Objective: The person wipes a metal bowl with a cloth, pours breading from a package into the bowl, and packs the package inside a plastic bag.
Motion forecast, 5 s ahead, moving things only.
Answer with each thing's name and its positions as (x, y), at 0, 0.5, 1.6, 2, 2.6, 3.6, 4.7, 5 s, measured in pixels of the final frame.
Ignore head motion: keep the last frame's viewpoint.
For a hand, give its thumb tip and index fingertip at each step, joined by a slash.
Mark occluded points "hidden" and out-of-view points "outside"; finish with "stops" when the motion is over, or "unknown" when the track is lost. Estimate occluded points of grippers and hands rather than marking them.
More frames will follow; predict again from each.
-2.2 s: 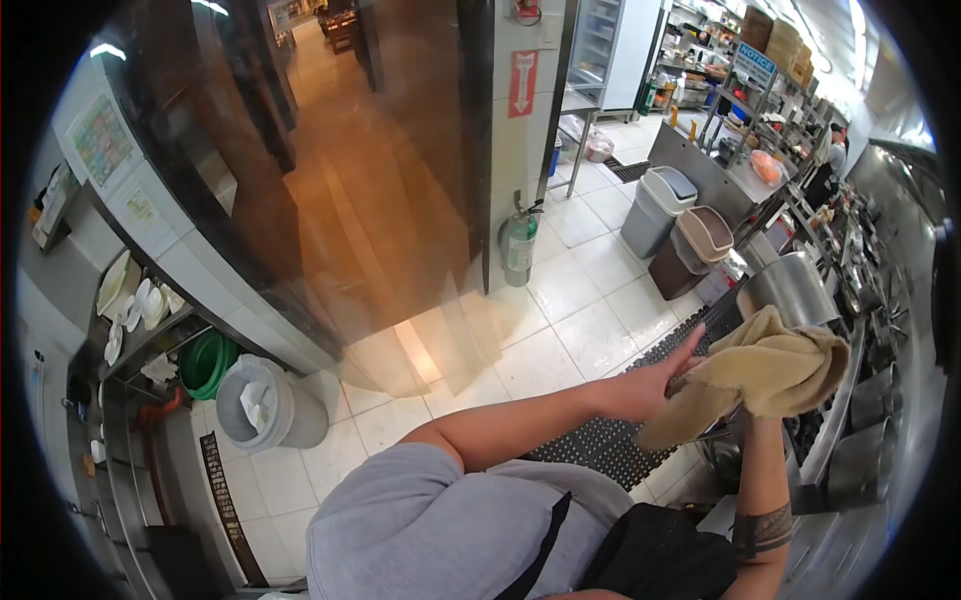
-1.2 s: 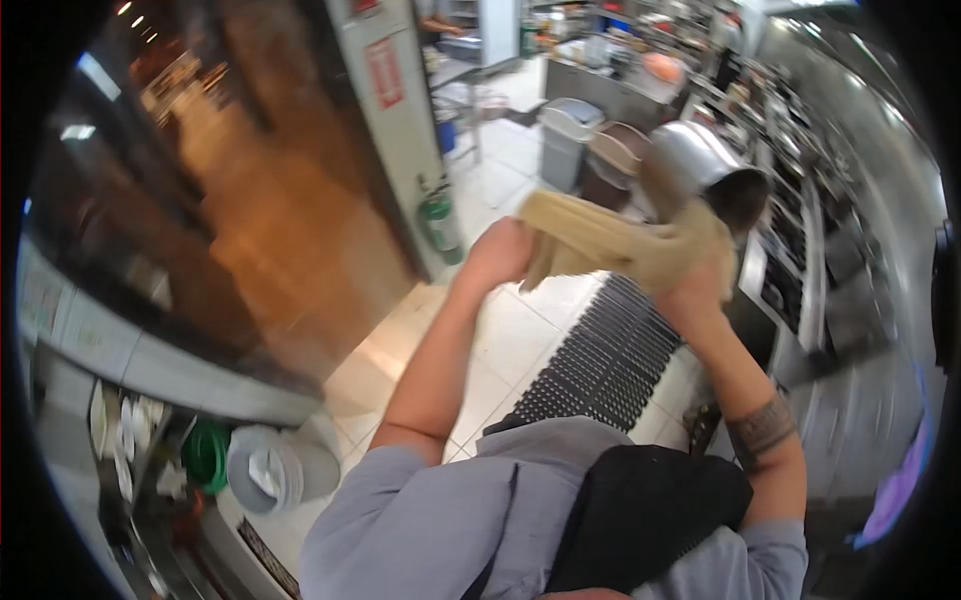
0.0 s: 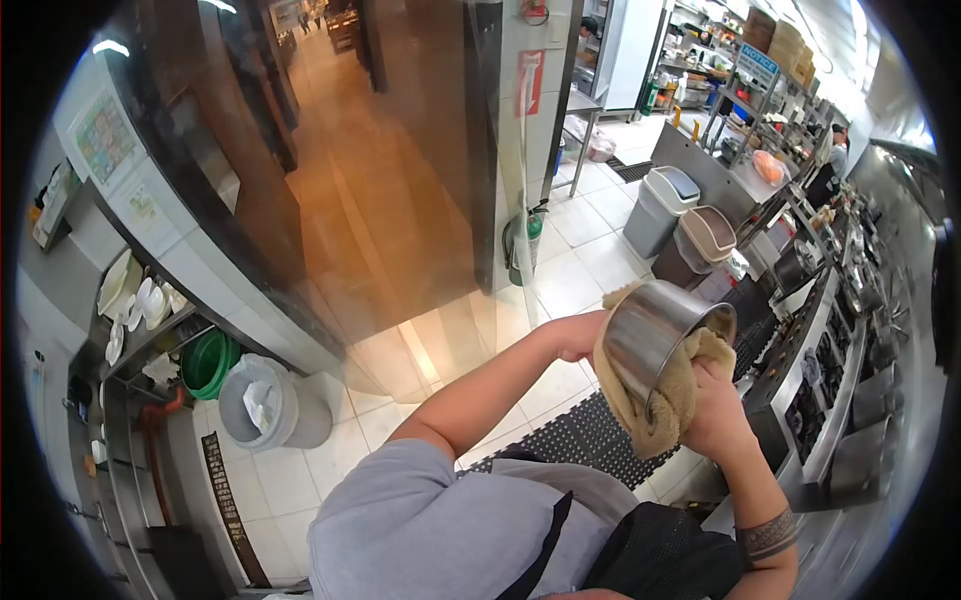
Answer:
straight-sided metal bowl: (665, 336) (639, 361) (649, 337) (708, 400) (736, 415) (719, 366) (706, 372) (672, 389)
tan cloth: (662, 402) (653, 402) (771, 300) (636, 444) (671, 398) (701, 414) (661, 425) (622, 421)
left hand: (640, 341)/(646, 335) (606, 317)/(644, 336) (596, 299)/(647, 301) (684, 418)/(705, 357) (698, 442)/(721, 346) (662, 443)/(683, 392) (679, 405)/(685, 339) (646, 363)/(661, 362)
right hand: (667, 409)/(661, 377) (663, 429)/(647, 398) (713, 451)/(727, 413) (691, 400)/(676, 371) (723, 404)/(705, 385) (751, 398)/(729, 380) (679, 428)/(670, 400) (629, 449)/(636, 415)

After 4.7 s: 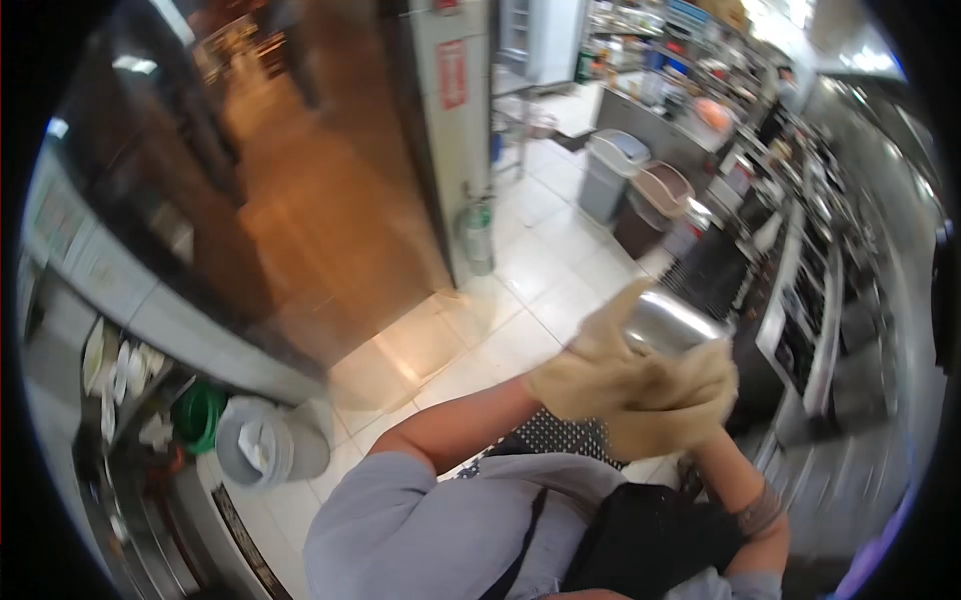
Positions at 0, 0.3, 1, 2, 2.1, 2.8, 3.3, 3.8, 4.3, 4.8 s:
straight-sided metal bowl: (671, 330) (639, 352) (689, 319) (742, 337) (745, 337) (730, 366) (738, 353) (700, 247) (706, 200) (715, 143)
tan cloth: (638, 390) (599, 393) (642, 369) (687, 400) (680, 395) hidden hidden hidden hidden hidden
left hand: (647, 369)/(644, 299) (609, 331)/(626, 326) (625, 321)/(649, 317) (726, 377)/(724, 297) (739, 361)/(729, 291) (732, 338)/(730, 341) (740, 329)/(733, 321) (691, 235)/(683, 233) (697, 189)/(692, 198) (706, 137)/(700, 143)
right hand: (653, 392)/(640, 364) (608, 421)/(608, 386) (664, 397)/(665, 366) (705, 403)/(707, 391) (686, 403)/(688, 390) unknown

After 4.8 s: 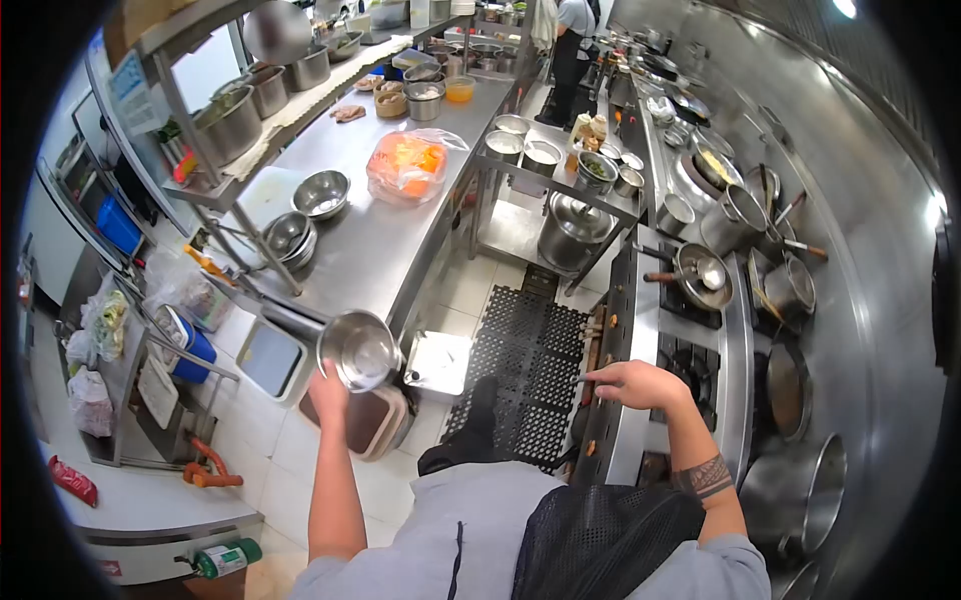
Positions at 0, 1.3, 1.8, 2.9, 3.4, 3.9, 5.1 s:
straight-sided metal bowl: (359, 351) (369, 221) stops
orange breading package: (408, 163) (408, 163) (407, 173) (417, 132) (416, 120) (418, 108) (409, 135)
translucent plastic bag: (416, 168) (399, 166) (407, 162) (414, 91) (411, 77) stops
left hand: (327, 361)/(331, 370) (394, 174)/(385, 181) (385, 146)/(381, 155) (401, 119)/(396, 125) (404, 109)/(395, 112) (399, 95)/(400, 96) (393, 104)/(386, 105)
right hand: (603, 391)/(593, 376) (430, 125)/(424, 119) (410, 130)/(412, 131) (427, 84)/(416, 81) (417, 85)/(414, 88) (422, 74)/(419, 74) (398, 101)/(394, 102)

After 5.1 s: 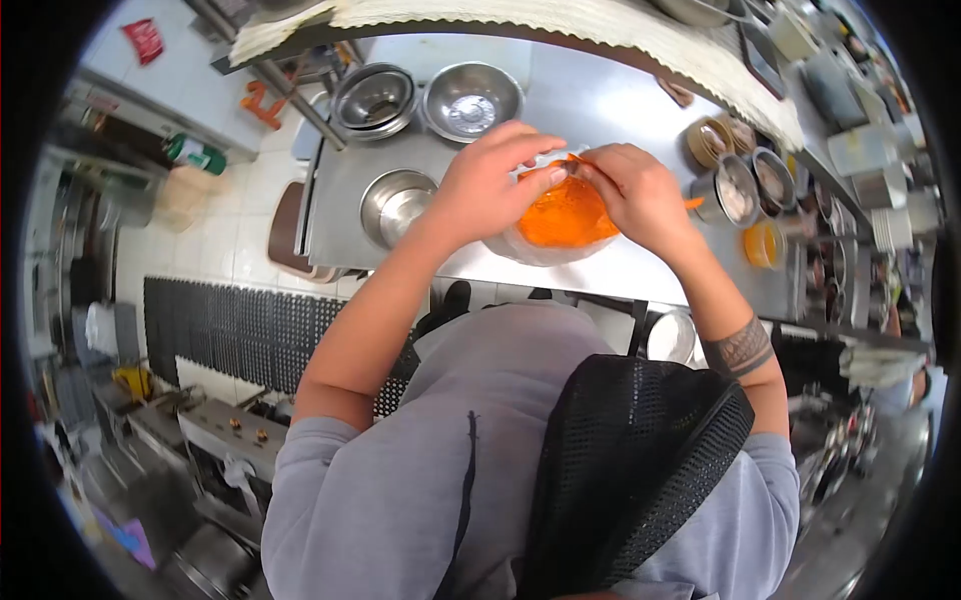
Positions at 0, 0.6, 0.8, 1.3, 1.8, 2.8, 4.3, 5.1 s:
orange breading package: (566, 213) (561, 227) (551, 227) (569, 212) (572, 220) (585, 220) stops
left hand: (556, 170)/(556, 151) (570, 173)/(564, 174) (566, 185)/(564, 195) (496, 138)/(517, 153) (375, 181)/(374, 170) (330, 40)/(327, 38) (349, 22)/(347, 20) (284, 25)/(284, 22)
right hand: (596, 172)/(591, 164) (582, 195)/(583, 191) (580, 210)/(581, 206) (600, 187)/(604, 182) (641, 215)/(676, 162) (582, 400)/(594, 400) (588, 385)/(596, 387) (590, 358)/(596, 360)

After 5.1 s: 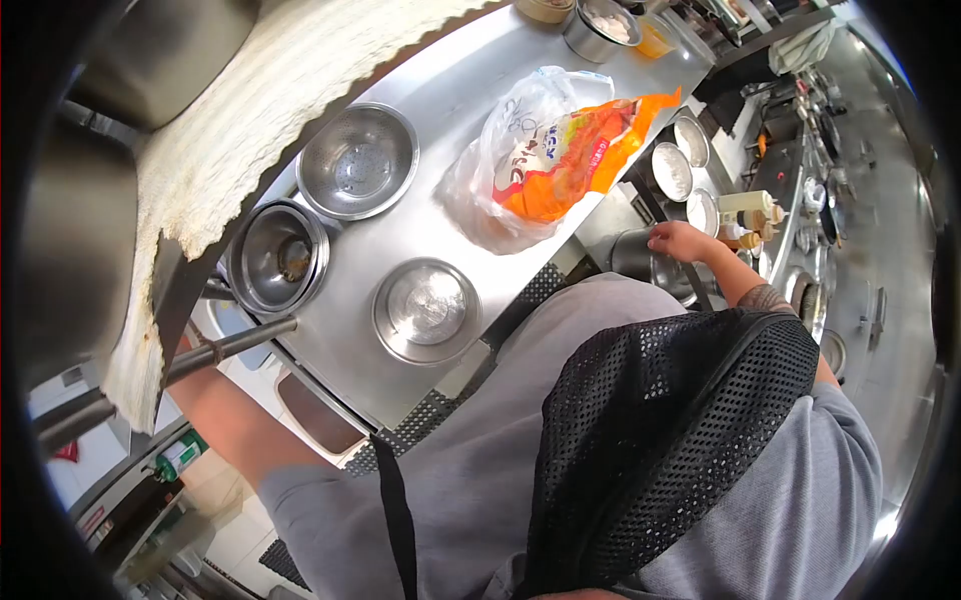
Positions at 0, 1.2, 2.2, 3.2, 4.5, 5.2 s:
orange breading package: (577, 154) (577, 154) (577, 154) (577, 154) (577, 154) (594, 132)
yellow-handled knife: hidden (752, 247) (716, 505) hidden hidden hidden
left hand: (121, 299)/(118, 296) (756, 255)/(756, 239) (724, 531)/(720, 536) (127, 310)/(126, 305) (129, 345)/(133, 333) (696, 126)/(688, 104)
right hand: (652, 246)/(653, 242) (709, 245)/(696, 276) (675, 241)/(671, 259) (639, 267)/(634, 275) (682, 153)/(670, 144) (673, 89)/(663, 92)

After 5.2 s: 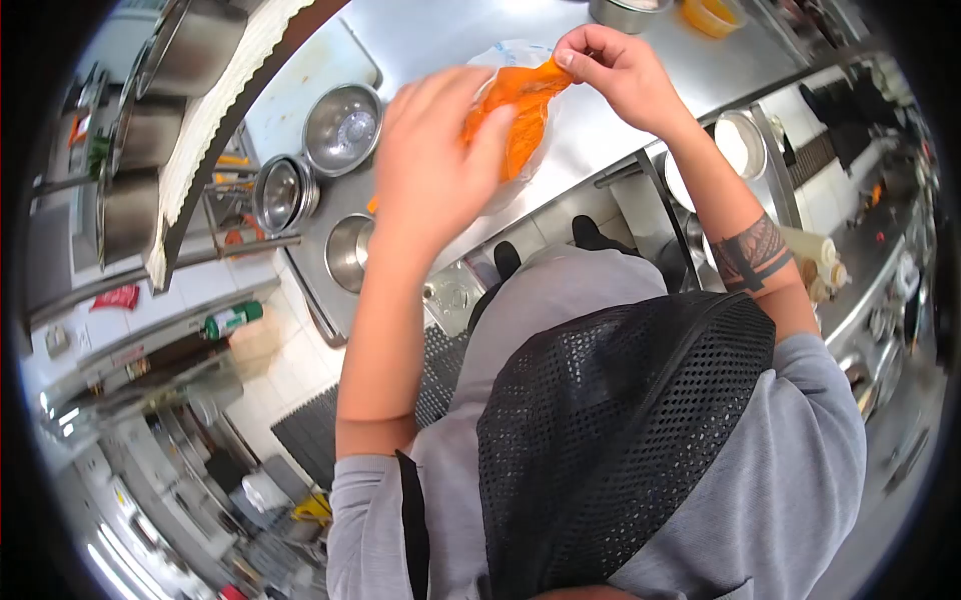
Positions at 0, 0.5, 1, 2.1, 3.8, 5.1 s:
orange breading package: (518, 112) (520, 131) (507, 142) (447, 153) (535, 135) (455, 114)
translucent plastic bag: (510, 67) (510, 67) (510, 67) (510, 67) (510, 67) (539, 202)
left hand: (492, 109)/(482, 81) (551, 75)/(541, 70) (554, 90)/(534, 83) (609, 130)/(583, 68) (442, 369)/(444, 366) (334, 36)/(357, 38)
right hand: (561, 57)/(558, 62) (548, 56)/(545, 68) (548, 49)/(550, 64) (614, 76)/(598, 73) (577, 288)/(583, 283) (566, 176)/(575, 147)

